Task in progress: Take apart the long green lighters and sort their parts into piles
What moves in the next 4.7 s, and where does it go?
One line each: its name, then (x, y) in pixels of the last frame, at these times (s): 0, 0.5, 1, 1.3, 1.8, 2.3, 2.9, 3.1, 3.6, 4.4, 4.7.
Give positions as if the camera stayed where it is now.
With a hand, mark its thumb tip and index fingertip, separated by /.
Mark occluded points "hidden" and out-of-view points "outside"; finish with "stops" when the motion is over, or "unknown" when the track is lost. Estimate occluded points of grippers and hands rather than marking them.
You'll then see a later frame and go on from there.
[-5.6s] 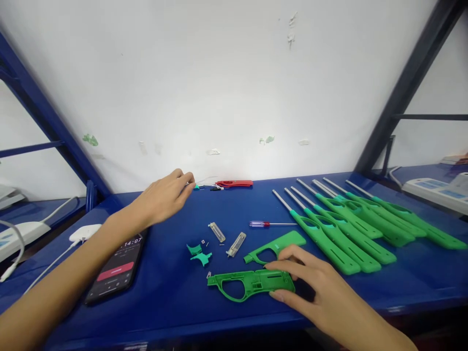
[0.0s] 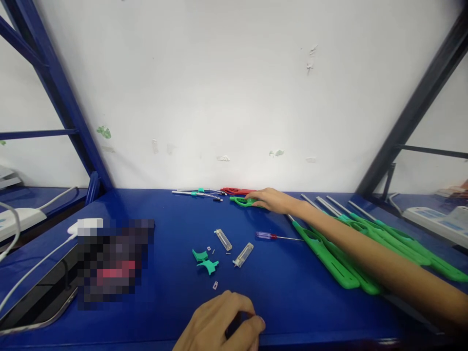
long green lighter: (319, 248) (319, 248) (319, 248) (319, 248) (319, 248) (319, 248) (327, 222) (288, 262) (242, 292) (239, 294) (241, 298)
small purple-handled screwdriver: (273, 237) (273, 237) (273, 237) (273, 237) (273, 237) (273, 237) (273, 237) (273, 237) (270, 235) (333, 255) (308, 256)
clear fuel tank: (223, 240) (223, 240) (223, 240) (223, 240) (207, 234) stops
clear fuel tank: (244, 254) (244, 254) (244, 254) (244, 254) (211, 238) stops
teal plastic trigger: (200, 255) (200, 255) (200, 255) (203, 255) (192, 242) stops
teal plastic trigger: (208, 265) (208, 265) (208, 265) (205, 258) (200, 249) stops
right hand: (251, 210)/(246, 201) (249, 204)/(245, 195) (263, 213)/(264, 208) (249, 267)/(260, 257) (210, 252)/(217, 242) (306, 231)/(309, 223) (337, 244)/(336, 225) (327, 285)/(313, 266) (281, 238)/(272, 239) (345, 242)/(340, 226) (318, 251)/(305, 238)

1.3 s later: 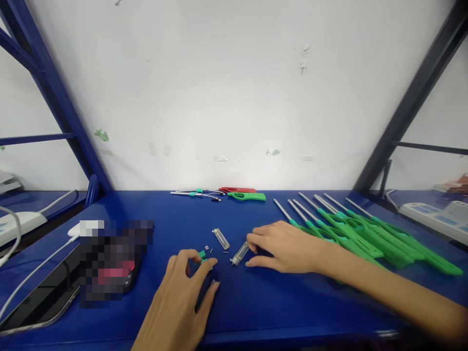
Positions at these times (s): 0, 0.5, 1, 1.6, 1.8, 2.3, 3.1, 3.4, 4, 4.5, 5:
long green lighter: (301, 229) (301, 229) (301, 229) (321, 220) (283, 260) (239, 290) (237, 291) (239, 295) (241, 297) (240, 294) (239, 292)
small purple-handled screwdriver: (271, 235) (271, 235) (271, 235) (271, 235) (271, 235) (267, 234) (326, 252) (302, 253) (296, 263) (295, 251) (300, 258)
clear fuel tank: (221, 239) (205, 234) stops
clear fuel tank: (241, 253) (210, 239) stops
teal plastic trigger: (202, 254) (192, 242) stops
teal plastic trigger: (205, 259) (199, 249) stops
left hand: (206, 276)/(215, 261) (194, 251)/(202, 249) (195, 259)/(204, 252) (188, 268)/(202, 253) (195, 288)/(221, 278) (216, 302)/(227, 278) (215, 297)/(229, 281) (219, 293)/(231, 281) (233, 305)/(238, 277) (231, 307)/(240, 282) (231, 300)/(238, 277)
right hand: (246, 266)/(257, 256) (208, 252)/(215, 241) (302, 230)/(305, 221) (332, 242)/(331, 223) (320, 282)/(307, 264) (277, 237)/(268, 238) (334, 239)/(328, 223) (309, 248)/(295, 236) (302, 255)/(288, 244) (292, 247)/(286, 238) (302, 252)/(290, 247)

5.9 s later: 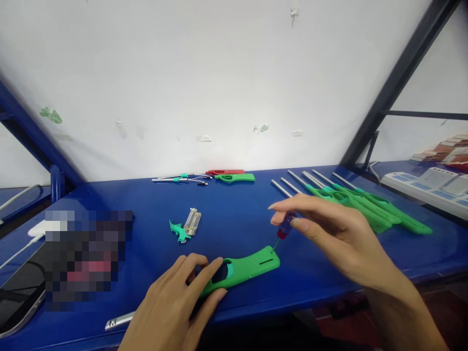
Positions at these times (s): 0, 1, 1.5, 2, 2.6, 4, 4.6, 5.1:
right hand: (287, 218)/(270, 213) (285, 220)/(278, 222) (285, 210)/(277, 215) (283, 209)/(272, 205) (289, 223)/(289, 224) (290, 219)/(292, 220) (284, 229)/(292, 226) (281, 232)/(278, 221)

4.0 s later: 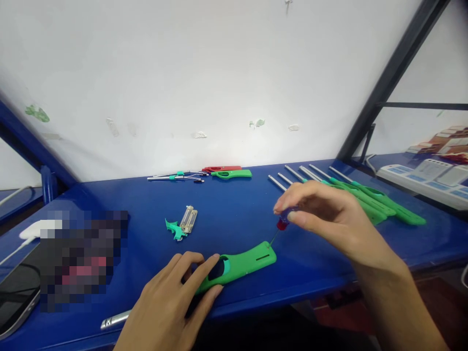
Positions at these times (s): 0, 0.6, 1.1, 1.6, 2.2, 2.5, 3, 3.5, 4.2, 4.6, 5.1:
long green lighter: (222, 270) (222, 271) (221, 270) (221, 271) (222, 271) (222, 270) (221, 272) (221, 271) (219, 275) (235, 277) (221, 273)
small purple-handled screwdriver: (282, 223) (279, 223) (277, 227) (277, 224) (292, 236) (284, 238) (294, 223) (226, 197) (241, 218) (311, 264) (294, 265)
tiny screw: hidden hidden hidden hidden (269, 246) (269, 245) (272, 236) (191, 218) hidden hidden hidden
left hand: (215, 281)/(221, 256) (214, 283)/(220, 258) (214, 283)/(220, 258) (212, 283)/(220, 257) (213, 283)/(220, 256) (212, 285)/(220, 258) (212, 283)/(221, 260) (212, 285)/(221, 260) (210, 289)/(212, 271) (201, 299)/(218, 267) (190, 283)/(209, 281)
right hand: (283, 216)/(285, 217) (277, 226)/(285, 223) (275, 229)/(271, 219) (275, 215)/(266, 207) (272, 245)/(269, 246) (273, 241)/(274, 253) (278, 225)/(273, 234) (199, 211)/(198, 220) (208, 231)/(224, 231) (271, 286)/(265, 273) (261, 260)/(242, 255)

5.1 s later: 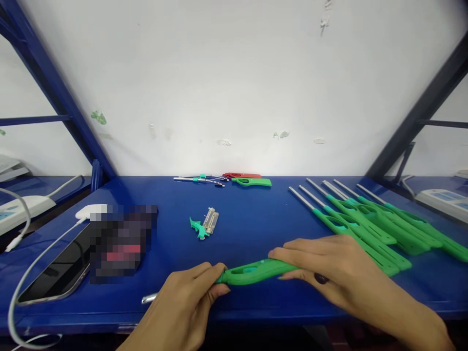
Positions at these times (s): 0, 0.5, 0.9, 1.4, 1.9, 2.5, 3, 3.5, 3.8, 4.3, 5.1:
long green lighter: (245, 274) (257, 262) (258, 275) (250, 277) (250, 277) (252, 274) (250, 274) (256, 274) (261, 275) (260, 277) (256, 277)
small purple-handled screwdriver: (322, 278) (325, 260) (304, 279) (277, 288) (276, 285) (288, 279) (313, 270) (317, 269) (319, 268) (317, 270) (318, 275)
green lighter shell half: hidden hidden hidden hidden hidden hidden (277, 258) (286, 232) (293, 231) stops
teal plastic trigger: hidden hidden hidden hidden hidden hidden (259, 272) (259, 272) (262, 275) (260, 274) (234, 253)
left hand: (217, 277)/(234, 279) (223, 274)/(234, 264) (226, 276)/(236, 267) (224, 272)/(233, 275) (226, 270)/(232, 275) (223, 274)/(231, 272) (228, 272)/(229, 273) (227, 280)/(235, 270) (238, 275)/(256, 270) (242, 263)/(248, 270) (221, 245)/(224, 245)
right hand: (286, 268)/(265, 260) (293, 260)/(276, 246) (271, 298)/(260, 265) (247, 290)/(246, 275) (251, 277)/(247, 273) (250, 286)/(246, 255) (262, 274)/(258, 249) (278, 234)/(272, 230) (289, 274)/(281, 268) (290, 277)/(285, 275) (300, 268)/(284, 274)

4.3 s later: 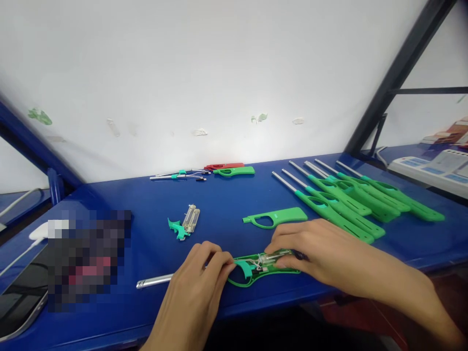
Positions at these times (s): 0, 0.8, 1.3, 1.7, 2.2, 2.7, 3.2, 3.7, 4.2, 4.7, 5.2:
long green lighter: (243, 271) (240, 272) (247, 278) (247, 279) (248, 277) (245, 273) (243, 283) (243, 283) (243, 283) (243, 283) (234, 275)
small purple-handled screwdriver: (300, 254) (301, 259) (302, 263) (310, 265) (313, 264) (311, 268) (307, 274) (311, 277) (308, 274) (305, 272) (303, 270)
clear fuel tank: (272, 258) (271, 258) (265, 260) (268, 261) (270, 262) (264, 263) (257, 265) (259, 272) (227, 212) (210, 209) (210, 209)
teal plastic trigger: (244, 267) (215, 251) stops
small metal valve lever: hidden hidden hidden hidden hidden hidden (245, 265) (245, 272) (179, 211) stops
left hand: (224, 260)/(231, 266) (200, 246)/(205, 244) (225, 268)/(247, 266) (227, 269)/(249, 265) (227, 269)/(248, 267) (236, 266)/(244, 251) (238, 271)/(248, 268) (224, 273)/(247, 278) (174, 210)/(175, 218) (192, 262)/(202, 249) (171, 294)/(217, 268)
right hand: (274, 265)/(269, 264) (283, 255)/(268, 263) (285, 253)/(258, 256) (289, 255)/(269, 264) (290, 258)/(270, 267) unknown

